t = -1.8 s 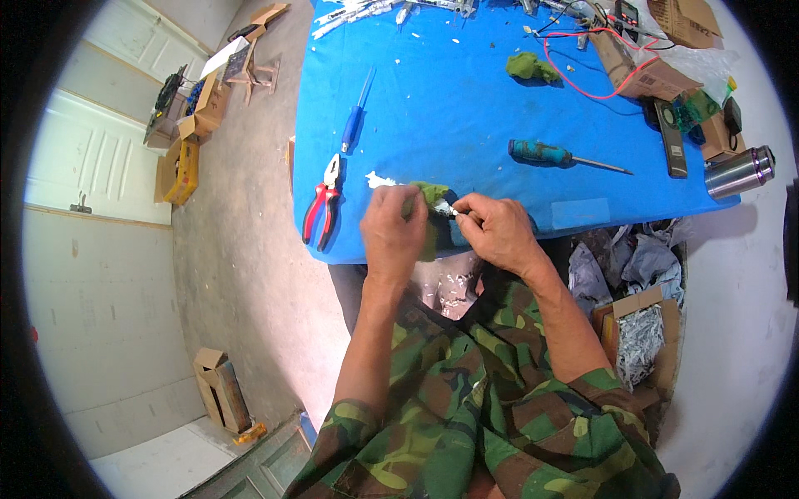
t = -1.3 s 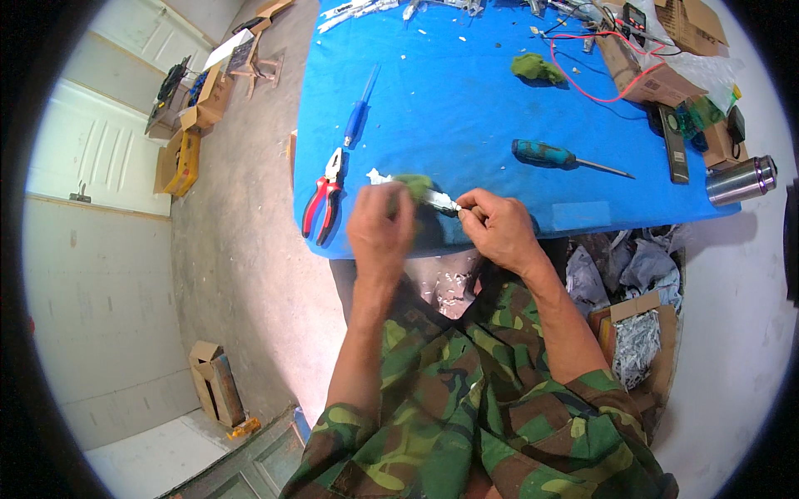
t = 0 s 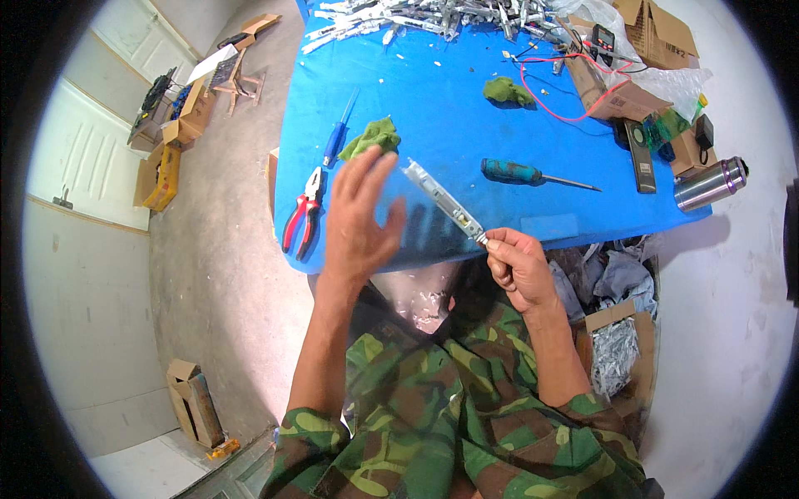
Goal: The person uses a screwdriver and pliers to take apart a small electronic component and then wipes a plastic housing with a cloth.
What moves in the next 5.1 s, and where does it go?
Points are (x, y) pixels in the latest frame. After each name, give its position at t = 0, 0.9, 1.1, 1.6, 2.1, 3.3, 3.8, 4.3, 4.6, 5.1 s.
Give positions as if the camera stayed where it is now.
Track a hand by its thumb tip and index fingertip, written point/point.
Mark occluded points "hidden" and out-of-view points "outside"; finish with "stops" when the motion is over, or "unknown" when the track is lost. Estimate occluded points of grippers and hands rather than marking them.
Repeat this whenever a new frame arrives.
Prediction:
long metal and white plastic component: (449, 205) (430, 292) (421, 298) (419, 296) (469, 252) (449, 286) (449, 293) (450, 292) (452, 293) (527, 275)
short white plastic housing piece: hidden hidden hidden hidden (397, 302) (417, 304) (415, 308) (416, 306) (417, 306) (489, 291)
left hand: (397, 199)/(395, 155) (408, 309)/(399, 286) (413, 312)/(400, 287) (416, 309)/(390, 290) (408, 306)/(389, 295) (423, 317)/(414, 291) (423, 318)/(418, 293) (423, 317)/(418, 292) (422, 314)/(416, 294) (427, 308)/(423, 287)
right hand: (492, 242)/(483, 242) (443, 302)/(444, 257) (431, 311)/(426, 283) (429, 312)/(426, 281) (459, 265)/(459, 241) (433, 311)/(431, 280) (431, 313)/(430, 290) (434, 310)/(432, 286) (435, 311)/(433, 285) (511, 288)/(509, 274)

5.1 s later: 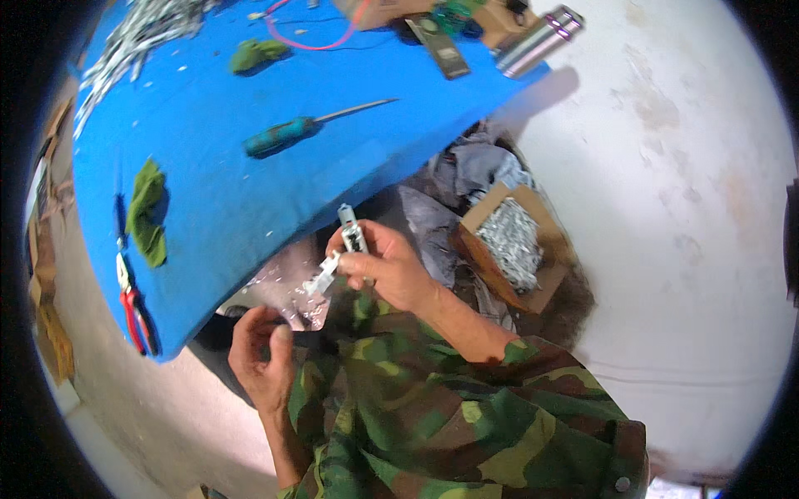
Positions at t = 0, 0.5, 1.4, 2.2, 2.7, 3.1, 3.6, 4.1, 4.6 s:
long metal and white plastic component: (353, 236) (486, 249) (500, 275) (375, 280) (366, 289) (363, 277) (355, 284) (357, 292) (355, 302)
short white plastic housing piece: (323, 276) (461, 247) hidden hidden hidden hidden hidden hidden hidden
left hand: (280, 328)/(264, 309) (312, 309)/(305, 303) (331, 288)/(325, 280) (363, 290)/(356, 268) (357, 298)/(352, 281) (353, 294)/(348, 282) (348, 294)/(343, 294) (333, 289)/(329, 286) (332, 292)/(327, 285)
right hand: (342, 261)/(335, 246) (478, 245)/(476, 239) (508, 253)/(506, 255) (385, 271)/(357, 269) (373, 284)/(347, 279) (365, 279)/(344, 268) (358, 276)/(333, 266) (353, 289)/(337, 274) (350, 279)/(338, 276)

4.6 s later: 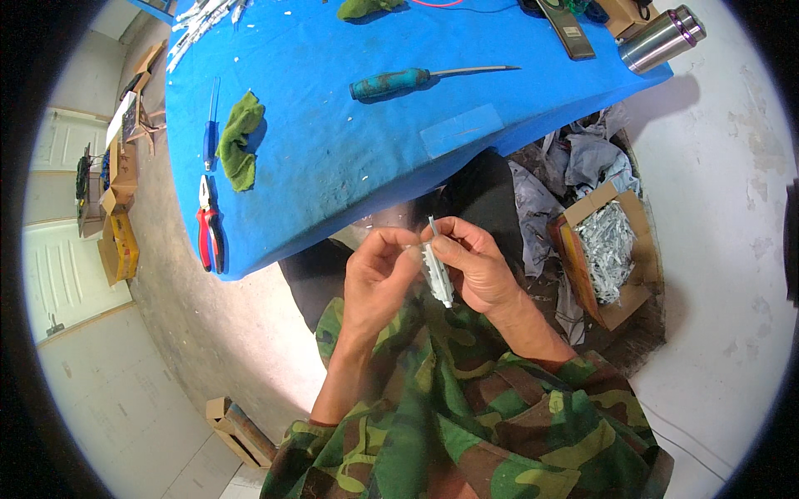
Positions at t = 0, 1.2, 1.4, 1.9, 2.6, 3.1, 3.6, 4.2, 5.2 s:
long metal and white plastic component: (437, 263) (443, 253) (449, 251) (448, 239) (549, 277) (591, 298) (538, 230) (470, 230) (440, 246)
narrow white plastic cover: hidden (406, 243) (411, 243) (409, 244) (554, 227) hidden hidden hidden hidden
left hand: (416, 248)/(413, 240) (388, 240)/(389, 225) (392, 239)/(389, 221) (399, 242)/(395, 229) (397, 246)/(397, 243) (400, 241)/(400, 241) (450, 263)/(443, 246) (456, 273)/(444, 257) (431, 265)/(421, 245)
right hand: (439, 239)/(427, 234) (426, 253)/(416, 249) (433, 250)/(424, 245) (426, 261)/(429, 247) (552, 240)/(551, 240) (615, 286)/(607, 287) (567, 204)/(551, 207) (500, 206)/(463, 205) (444, 253)/(423, 232)

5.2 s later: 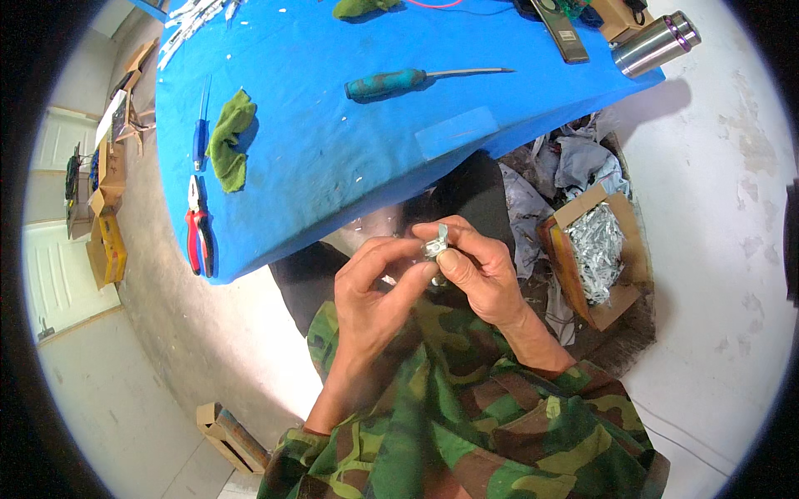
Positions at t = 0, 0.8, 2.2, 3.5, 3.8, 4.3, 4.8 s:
long metal and white plastic component: (436, 248) (430, 250) (458, 242) (454, 245) (454, 242) (465, 241) (459, 246)
small dark electronic part: hidden hidden (400, 251) (407, 250) (363, 239) (321, 213) hidden
left hand: (426, 268)/(417, 248) (410, 260)/(410, 250) (403, 258)/(396, 241) (392, 251)/(393, 244) (347, 242)/(347, 234) (300, 219)/(302, 212) (366, 205)/(359, 179)
right hand: (441, 255)/(419, 234) (432, 258)/(414, 237) (468, 211)/(430, 211) (461, 213)/(430, 218) (461, 208)/(437, 213) (471, 211)/(448, 213) (466, 214)/(445, 218)

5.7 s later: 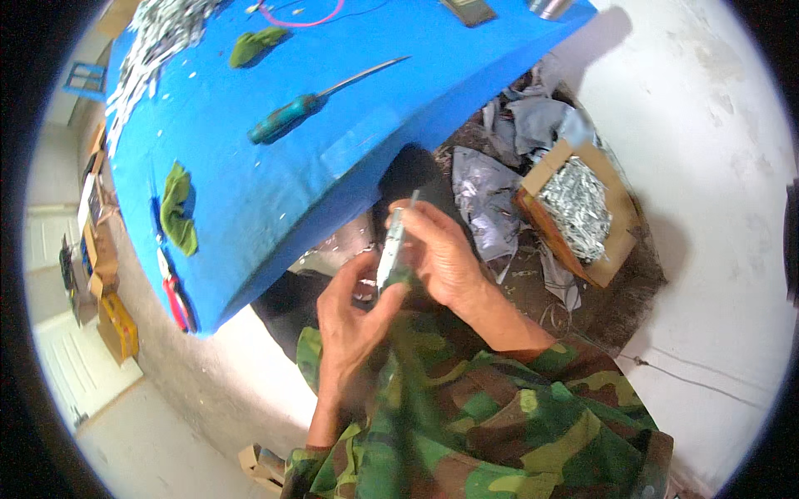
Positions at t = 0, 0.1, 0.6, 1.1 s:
long metal and white plastic component: (393, 245) (389, 247) (376, 256) (367, 260)
left hand: (392, 287)/(374, 257) (389, 286)/(373, 260) (371, 297)/(367, 279) (364, 302)/(366, 284)
right hand: (408, 214)/(396, 209) (404, 220)/(393, 212) (381, 234)/(370, 229) (368, 238)/(363, 234)

